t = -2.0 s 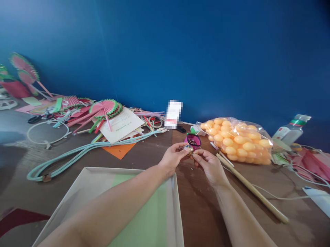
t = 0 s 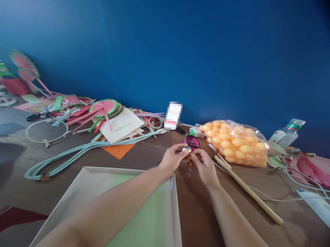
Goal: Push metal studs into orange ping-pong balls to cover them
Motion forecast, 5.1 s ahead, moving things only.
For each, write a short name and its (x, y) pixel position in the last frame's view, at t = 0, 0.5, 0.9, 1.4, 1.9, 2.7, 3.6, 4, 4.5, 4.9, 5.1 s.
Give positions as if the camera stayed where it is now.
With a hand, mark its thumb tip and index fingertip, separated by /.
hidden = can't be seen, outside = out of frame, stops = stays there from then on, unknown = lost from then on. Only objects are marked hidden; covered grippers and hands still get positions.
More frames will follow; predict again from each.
left hand: (191, 150)/(189, 146) (188, 145)/(189, 147) (193, 151)/(191, 149) (190, 150)/(189, 150) (184, 144)/(186, 147) (181, 146)/(183, 149) (184, 145)/(185, 149) (185, 147)/(186, 150) (188, 148)/(186, 150) stops
right hand: (192, 154)/(193, 155) (193, 155)/(195, 153) (202, 151)/(203, 151) (191, 169)/(192, 168) (192, 159)/(193, 161) (193, 157)/(194, 156) (188, 158)/(188, 156) (188, 156)/(189, 155) stops

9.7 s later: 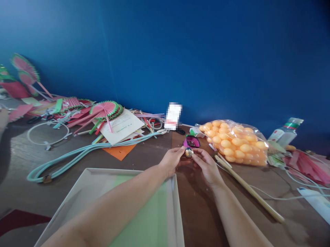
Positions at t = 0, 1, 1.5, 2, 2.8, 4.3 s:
left hand: (187, 145)/(191, 151) (180, 146)/(181, 147) stops
right hand: (193, 155)/(192, 150) (194, 139)/(193, 139) (190, 143)/(191, 141) (190, 144)/(190, 143) (191, 143)/(189, 143) (192, 138)/(191, 140)

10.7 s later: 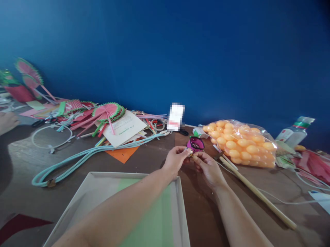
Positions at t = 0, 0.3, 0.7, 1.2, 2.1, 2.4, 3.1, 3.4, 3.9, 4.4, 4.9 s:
left hand: (192, 149)/(189, 149) (192, 149)/(189, 149) (192, 148)/(189, 149) (192, 148)/(189, 149) (191, 149)/(188, 149) (191, 149)/(188, 149) (191, 149)/(189, 150) (191, 146)/(191, 153) (194, 147)/(194, 154) (195, 150)/(194, 155) (188, 143)/(193, 153)

